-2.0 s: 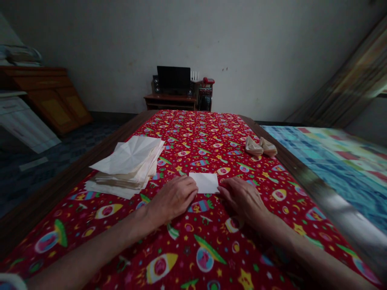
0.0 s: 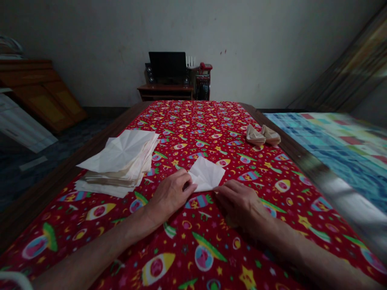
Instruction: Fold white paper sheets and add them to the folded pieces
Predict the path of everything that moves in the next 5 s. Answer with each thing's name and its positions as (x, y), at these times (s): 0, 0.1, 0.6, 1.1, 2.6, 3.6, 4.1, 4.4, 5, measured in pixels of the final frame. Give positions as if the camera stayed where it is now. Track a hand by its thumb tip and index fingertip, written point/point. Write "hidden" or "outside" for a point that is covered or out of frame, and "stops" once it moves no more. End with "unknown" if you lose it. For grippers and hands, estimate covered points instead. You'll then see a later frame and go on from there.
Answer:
folded white paper sheet: (206, 175) (206, 175) (206, 174) (206, 174) (208, 173) (205, 175) (205, 173) (206, 174) (206, 186)
left hand: (195, 184)/(189, 189) (194, 184)/(189, 190) (194, 186)/(189, 190) (194, 185)/(188, 190) (195, 188)/(205, 179) (169, 206)/(193, 193) (189, 199)/(205, 194) (197, 195)/(203, 195) (190, 185)/(195, 185)
right hand: (220, 196)/(215, 197) (220, 200)/(213, 196) (220, 206)/(209, 191) (220, 208)/(209, 193) (218, 201)/(211, 198) (218, 200)/(216, 199) (218, 200)/(215, 201) (224, 187)/(217, 178) (222, 206)/(216, 203)

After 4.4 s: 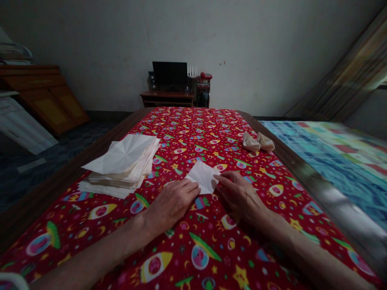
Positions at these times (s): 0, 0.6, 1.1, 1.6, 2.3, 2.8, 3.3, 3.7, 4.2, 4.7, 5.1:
folded white paper sheet: (203, 177) (204, 189) (199, 186) (197, 184) (196, 183) (196, 183) (200, 183) stops
left hand: (195, 198)/(200, 197) (188, 188)/(192, 188) (176, 205)/(196, 195) (177, 205)/(196, 195) (183, 208)/(203, 197) (183, 210)/(201, 200) (188, 212)/(199, 205) (183, 211)/(201, 201) (180, 212)/(196, 204) (192, 186)/(198, 172) (191, 184)/(196, 170)
right hand: (220, 190)/(214, 181) (218, 209)/(213, 206) (210, 204)/(205, 207) (204, 188)/(210, 193) (203, 188)/(209, 191) (203, 188)/(209, 191) (199, 226)/(191, 201) (215, 228)/(208, 201) (216, 207)/(213, 205) (215, 193)/(220, 187) (215, 193)/(220, 189)

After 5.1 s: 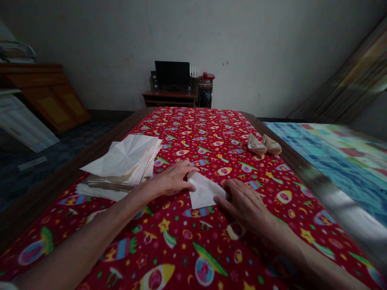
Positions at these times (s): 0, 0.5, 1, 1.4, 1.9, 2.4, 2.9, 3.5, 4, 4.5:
folded white paper sheet: (204, 190) (204, 187) (203, 187) (203, 188) (203, 188) (204, 187) (203, 182) (204, 185) stops
left hand: (194, 188)/(199, 173) (195, 187)/(199, 175) (194, 187)/(199, 169) (196, 184)/(200, 170) (194, 180)/(191, 180) (183, 185)/(189, 188) (210, 213)/(218, 191) (200, 211)/(208, 191) (185, 192)/(193, 186) (191, 184)/(190, 172)
right hand: (220, 199)/(225, 194) (218, 183)/(218, 182) (218, 185)/(216, 181) (214, 184)/(216, 183) (217, 182)/(219, 188) (220, 193)/(214, 193) (220, 196)/(216, 196) (219, 217)/(211, 191) (222, 200)/(217, 193) (216, 187)/(216, 176)

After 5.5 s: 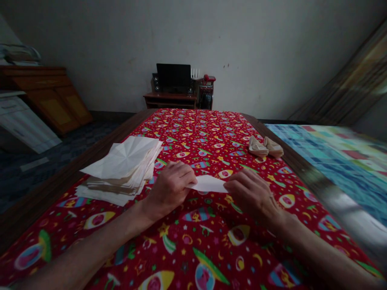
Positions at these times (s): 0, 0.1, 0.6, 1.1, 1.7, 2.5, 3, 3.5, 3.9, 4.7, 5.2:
folded white paper sheet: (209, 184) (208, 191) (209, 191) (208, 189) (207, 189) (207, 185) (209, 188) (207, 189) (201, 188) (202, 180) (207, 176)
left hand: (194, 181)/(194, 186) (192, 188)/(193, 192) (197, 199)/(195, 201) (192, 187)/(188, 194) (194, 188)/(200, 176) (199, 208)/(216, 197) (185, 211)/(204, 197) (173, 207)/(188, 194) (174, 196)/(187, 192) (202, 189)/(197, 190) (204, 185)/(205, 181)
right hand: (228, 187)/(226, 191) (226, 196)/(226, 199) (225, 206)/(224, 207) (225, 192)/(229, 200) (223, 192)/(229, 197) (225, 200)/(213, 188) (223, 222)/(216, 198) (230, 211)/(222, 200) (210, 197)/(210, 200) (214, 193)/(207, 190) (217, 183)/(217, 182)

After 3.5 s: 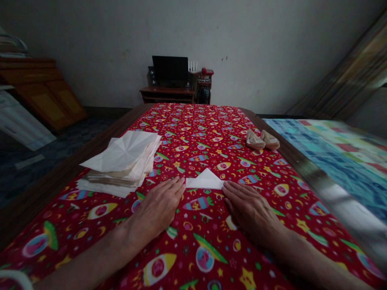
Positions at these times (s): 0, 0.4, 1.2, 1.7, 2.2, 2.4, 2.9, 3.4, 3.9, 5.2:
folded white paper sheet: (206, 180) (200, 179) (201, 171) (206, 168) (207, 182) (206, 184) (205, 187) stops
left hand: (173, 198)/(188, 186) (174, 187)/(186, 183) (201, 180)/(196, 182) (203, 176)/(204, 173) (202, 178)/(206, 175) (203, 181)/(208, 178) (199, 183)/(207, 181) (200, 191)/(204, 190) (199, 195)/(201, 192) (200, 199)/(202, 201)
right hand: (228, 200)/(220, 191) (209, 188)/(209, 190) (213, 183)/(206, 181) (215, 174)/(215, 173) (216, 180)/(216, 187) (216, 182)/(214, 185) (213, 184)/(209, 181) (213, 190)/(211, 188) (215, 196)/(210, 193) (213, 198)/(209, 196)

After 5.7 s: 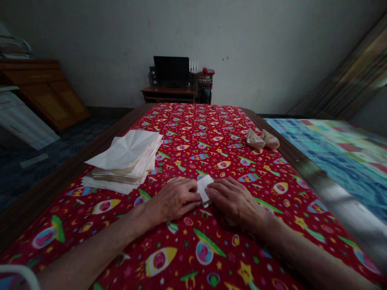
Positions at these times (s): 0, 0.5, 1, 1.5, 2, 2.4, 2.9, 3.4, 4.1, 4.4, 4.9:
folded white paper sheet: (205, 189) (205, 190) (206, 191) (206, 191) (206, 192) (208, 193) (206, 193) (206, 191) (207, 190) (209, 188) (206, 175)
left hand: (200, 204)/(199, 202) (199, 199)/(203, 193) (197, 187)/(195, 190) (199, 183)/(194, 189) (199, 183)/(194, 185) (200, 193)/(213, 187) (192, 198)/(211, 187) (180, 199)/(200, 189) (200, 184)/(194, 189) (205, 182)/(201, 186) (199, 178)/(198, 175)
right hand: (212, 201)/(207, 195) (215, 199)/(209, 198) (215, 190)/(217, 199) (214, 188)/(217, 192) (214, 187)/(217, 191) (214, 187)/(217, 192) (214, 195)/(207, 192) (220, 206)/(210, 191) (221, 202)/(213, 197) (217, 186)/(213, 170) (213, 176)/(209, 175)

